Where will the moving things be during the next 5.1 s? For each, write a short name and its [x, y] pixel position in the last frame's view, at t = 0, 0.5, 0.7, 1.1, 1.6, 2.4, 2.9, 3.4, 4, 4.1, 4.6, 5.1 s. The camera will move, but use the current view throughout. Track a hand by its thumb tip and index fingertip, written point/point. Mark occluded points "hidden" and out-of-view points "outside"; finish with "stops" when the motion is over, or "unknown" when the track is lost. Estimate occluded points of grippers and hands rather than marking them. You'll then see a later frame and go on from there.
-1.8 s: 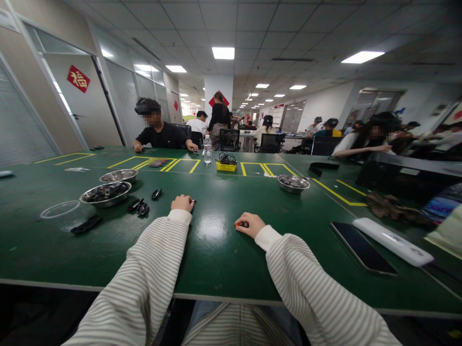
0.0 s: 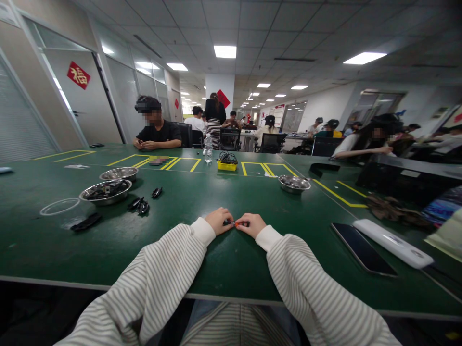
left hand: [233, 226]/[232, 224] [234, 226]/[233, 223] [234, 224]/[233, 221] [233, 222]/[232, 219] [233, 223]/[232, 220] [233, 223]/[232, 220] [234, 224]/[235, 221] [234, 224]/[239, 222] [226, 214]/[228, 213] [217, 208]/[218, 207] [191, 200]/[189, 200] [187, 200]/[187, 199]

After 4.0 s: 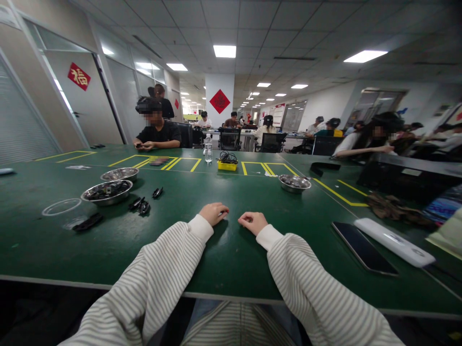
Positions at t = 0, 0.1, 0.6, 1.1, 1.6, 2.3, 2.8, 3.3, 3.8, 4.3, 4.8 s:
left hand: [227, 214]/[228, 213] [218, 207]/[218, 207] [191, 199]/[190, 200] [188, 200]/[188, 199] [191, 200]/[191, 199] [197, 202]/[197, 202] [233, 218]/[234, 215] [239, 230]/[234, 226] [204, 200]/[200, 195] [188, 201]/[184, 198] [189, 201]/[185, 200]

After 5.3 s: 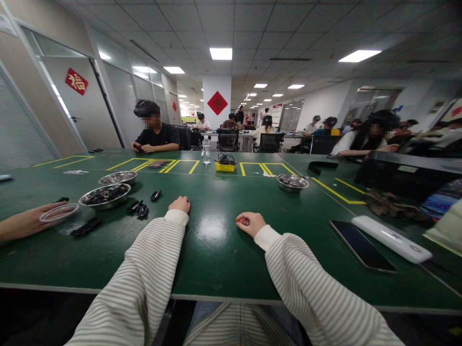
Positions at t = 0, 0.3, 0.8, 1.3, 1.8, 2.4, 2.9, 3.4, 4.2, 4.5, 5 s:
small black USB-style adapter with metal tip: hidden [191, 204] [221, 217] [227, 224] [228, 222] [229, 220] [230, 220] [231, 221] hidden hidden hidden
left hand: [190, 203]/[188, 203] [193, 203]/[192, 202] [224, 218]/[226, 214] [231, 227]/[235, 225] [230, 226]/[235, 227] [230, 224]/[233, 221] [230, 224]/[233, 221] [231, 222]/[235, 220] [179, 202]/[181, 202] stops

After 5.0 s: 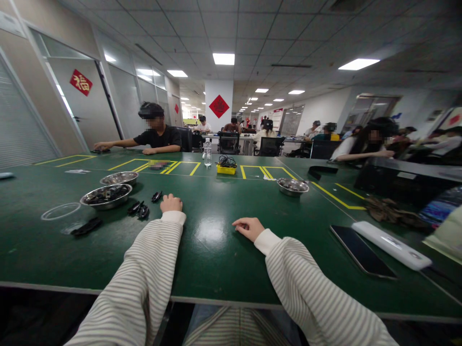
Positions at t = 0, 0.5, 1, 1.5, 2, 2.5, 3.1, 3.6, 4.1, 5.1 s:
small black USB-style adapter with metal tip: hidden hidden [176, 203] [176, 203] hidden hidden hidden [199, 206] [211, 209] [231, 221]
left hand: [181, 202]/[180, 202] [189, 205]/[191, 206] [225, 220]/[228, 216] [229, 224]/[227, 214] [182, 204]/[185, 201] [185, 205]/[184, 203] [197, 206]/[199, 202] [200, 208]/[202, 205] [212, 210]/[214, 207] [232, 226]/[236, 221]
right hand: [239, 228]/[233, 226] [238, 228]/[233, 228] [240, 225]/[234, 225] [236, 231]/[232, 224] [236, 231]/[233, 231] [237, 230]/[236, 228] [240, 226]/[240, 224] [243, 223]/[242, 221] [242, 227]/[239, 225] [237, 227]/[236, 224]

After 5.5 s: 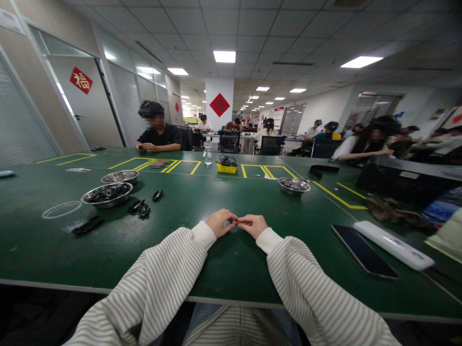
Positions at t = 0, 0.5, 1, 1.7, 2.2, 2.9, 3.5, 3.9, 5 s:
small black USB-style adapter with metal tip: [233, 220] [233, 221] [233, 221] [233, 221] hidden hidden hidden [181, 203] hidden
tiny orange insert: [239, 221] [239, 221] [239, 221] [238, 221] hidden hidden hidden [223, 219] [236, 232]
left hand: [234, 225]/[237, 221] [234, 224]/[237, 221] [234, 223]/[238, 221] [235, 225]/[239, 221] [207, 206]/[209, 205] [184, 201]/[187, 202] [195, 205]/[197, 205] [223, 220]/[225, 220] [186, 204]/[186, 199]
right hand: [239, 225]/[236, 222] [239, 224]/[237, 223] [239, 224]/[237, 221] [239, 221]/[239, 221] [238, 223]/[237, 224] [238, 225]/[236, 227] [237, 226]/[236, 227] [239, 224]/[235, 224] [236, 234]/[235, 232]

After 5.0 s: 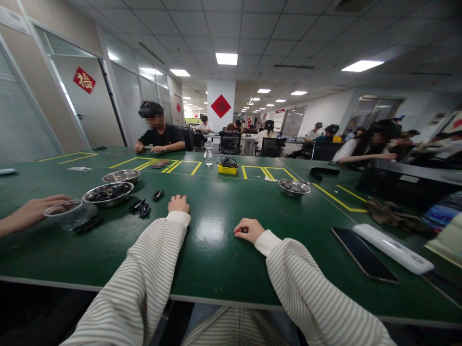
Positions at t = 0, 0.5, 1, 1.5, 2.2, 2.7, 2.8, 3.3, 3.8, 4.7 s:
small black USB-style adapter with metal tip: hidden hidden [215, 213] [228, 222] [228, 224] [231, 223] stops
tiny orange insert: [235, 233] [237, 230] [238, 227] [240, 223] [239, 225] [237, 223] [237, 223] [236, 222] [237, 223] hidden
left hand: [186, 204]/[187, 199] [192, 205]/[193, 202] [214, 215]/[218, 211] [230, 225]/[235, 221] [232, 228]/[233, 224] [233, 226]/[233, 224] [234, 226]/[233, 224] [233, 224]/[232, 221] [234, 225]/[233, 223] [231, 220]/[234, 216]
right hand: [235, 235]/[234, 233] [237, 232]/[236, 231] [243, 227]/[241, 227] [241, 226]/[241, 225] [240, 228]/[239, 226] [237, 225]/[236, 223] [237, 225]/[236, 223] [237, 225]/[237, 222] [236, 225]/[238, 224] [238, 225]/[233, 218]

